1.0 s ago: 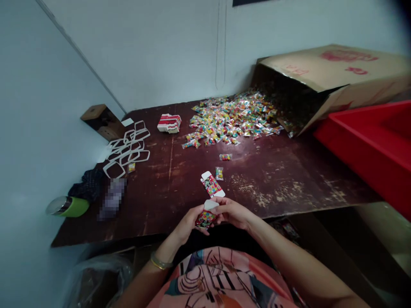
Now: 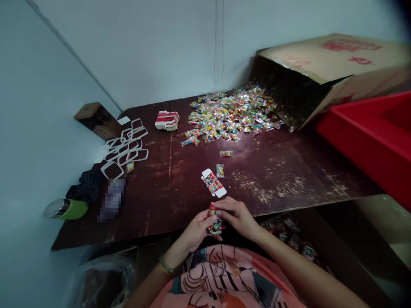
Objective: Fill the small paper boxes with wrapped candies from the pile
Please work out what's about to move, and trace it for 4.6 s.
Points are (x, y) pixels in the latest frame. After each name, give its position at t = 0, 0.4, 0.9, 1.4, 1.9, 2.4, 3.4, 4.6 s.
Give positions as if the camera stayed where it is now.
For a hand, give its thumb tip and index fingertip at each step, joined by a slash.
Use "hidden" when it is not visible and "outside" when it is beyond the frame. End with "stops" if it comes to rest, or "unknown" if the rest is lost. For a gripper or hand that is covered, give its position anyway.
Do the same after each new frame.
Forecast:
small colorful paper box: (213, 183) (213, 183) (205, 203) (235, 214) (245, 232) (231, 234) (211, 223) (209, 235)
left hand: (218, 217)/(223, 212) (207, 206)/(211, 202) (206, 209)/(206, 200) (217, 221)/(214, 220) (230, 240)/(229, 234) (229, 243)/(228, 238) (221, 239)/(217, 233) (208, 232)/(210, 218)
right hand: (220, 213)/(213, 206) (222, 199)/(220, 189) (203, 222)/(200, 202) (212, 213)/(213, 201) (221, 229)/(221, 229) (217, 232)/(222, 233) (214, 226)/(211, 228) (208, 231)/(204, 225)

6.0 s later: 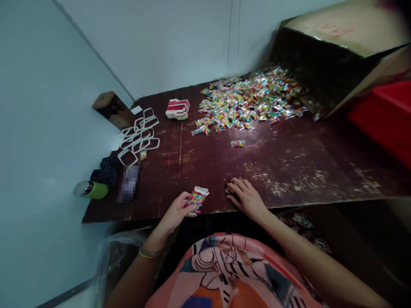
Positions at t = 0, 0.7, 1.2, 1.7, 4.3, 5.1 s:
small colorful paper box: (198, 200) (214, 209) (211, 210) (209, 206) hidden hidden
wrapped candy: (226, 171) (215, 195) hidden hidden hidden hidden
stack of flat red and white boxes: (178, 109) (178, 109) (178, 109) (178, 109) (210, 172) (221, 166)
white paper band loop: hidden hidden hidden hidden (210, 170) (221, 168)
left hand: (198, 206)/(196, 201) (222, 214)/(220, 202) (212, 202)/(219, 203) (210, 204)/(217, 198) (203, 189)/(198, 165) (218, 183)/(210, 165)
right hand: (231, 196)/(227, 187) (216, 196)/(216, 196) (219, 204)/(214, 197) (213, 196)/(207, 194) (227, 173)/(224, 164) (231, 186)/(236, 167)

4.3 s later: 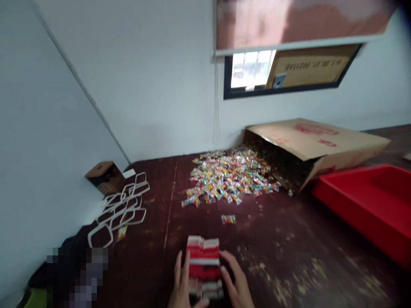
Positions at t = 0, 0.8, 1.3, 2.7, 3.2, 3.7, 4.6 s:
stack of flat red and white boxes: (204, 267) (222, 261) (221, 260) (220, 254) (219, 256) (220, 255) (224, 248)
white paper band loop: (204, 262) (217, 261) (215, 260) (210, 255) (210, 260) (210, 257) hidden
left hand: (196, 295)/(190, 253) (214, 288)/(204, 256) (211, 288)/(202, 256) (205, 279)/(195, 257) (208, 297)/(199, 266) (204, 276)/(193, 248) (197, 255)/(198, 241)
right hand: (225, 269)/(220, 254) (230, 294)/(233, 261) (226, 292)/(232, 254) (223, 284)/(224, 247) (216, 289)/(220, 249) (220, 280)/(224, 245) (210, 272)/(217, 241)

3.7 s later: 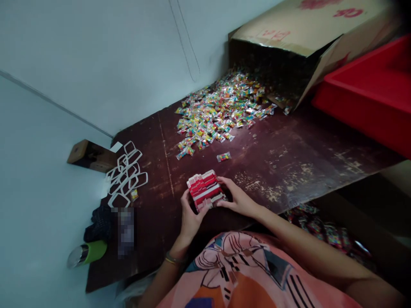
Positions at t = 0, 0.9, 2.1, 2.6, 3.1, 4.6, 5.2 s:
stack of flat red and white boxes: (205, 191) (202, 187) (205, 190) (203, 189) (203, 187) (210, 206) (212, 210)
left hand: (205, 205)/(191, 190) (195, 194)/(194, 184) (207, 204)/(205, 193) (205, 204)/(198, 188) (205, 203)/(196, 187) (208, 204)/(201, 183) (212, 212)/(205, 188)
right hand: (218, 204)/(217, 180) (207, 202)/(209, 179) (217, 204)/(214, 186) (214, 200)/(208, 188) (217, 184)/(215, 172) (223, 220)/(215, 199) (227, 227)/(219, 213)

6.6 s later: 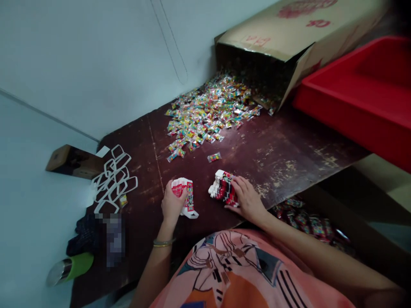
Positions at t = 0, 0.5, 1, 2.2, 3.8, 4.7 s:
stack of flat red and white boxes: (183, 194) (181, 197) (181, 197) (199, 209) (198, 215) (191, 205)
stack of flat red and white boxes: (224, 187) (224, 200) (243, 174) (250, 171) stops
white paper band loop: (190, 213) (177, 208) (177, 208) (208, 237) (209, 240) (201, 233)
left hand: (184, 188)/(173, 181) (209, 214)/(209, 212) (231, 189)/(232, 184) (201, 219)/(181, 196) (172, 212)/(174, 197) (198, 223)/(184, 200)
right hand: (229, 202)/(230, 182) (228, 194)/(229, 180) (255, 168)/(255, 158) (197, 202)/(194, 202) (194, 221)/(189, 199) (199, 197)/(194, 195)

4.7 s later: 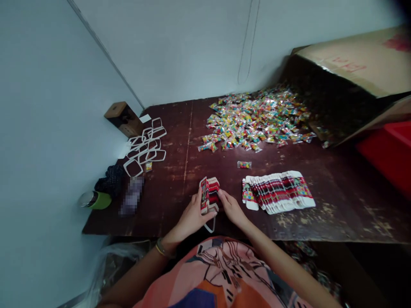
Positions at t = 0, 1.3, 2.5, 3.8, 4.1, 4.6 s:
stack of flat red and white boxes: (209, 196) (214, 193) (211, 202) (199, 203) stops
white paper band loop: (210, 225) (130, 163) (136, 167) stops
left hand: (212, 215)/(204, 188) (131, 157)/(115, 152) (206, 199)/(206, 193) (202, 201)/(190, 182) stops

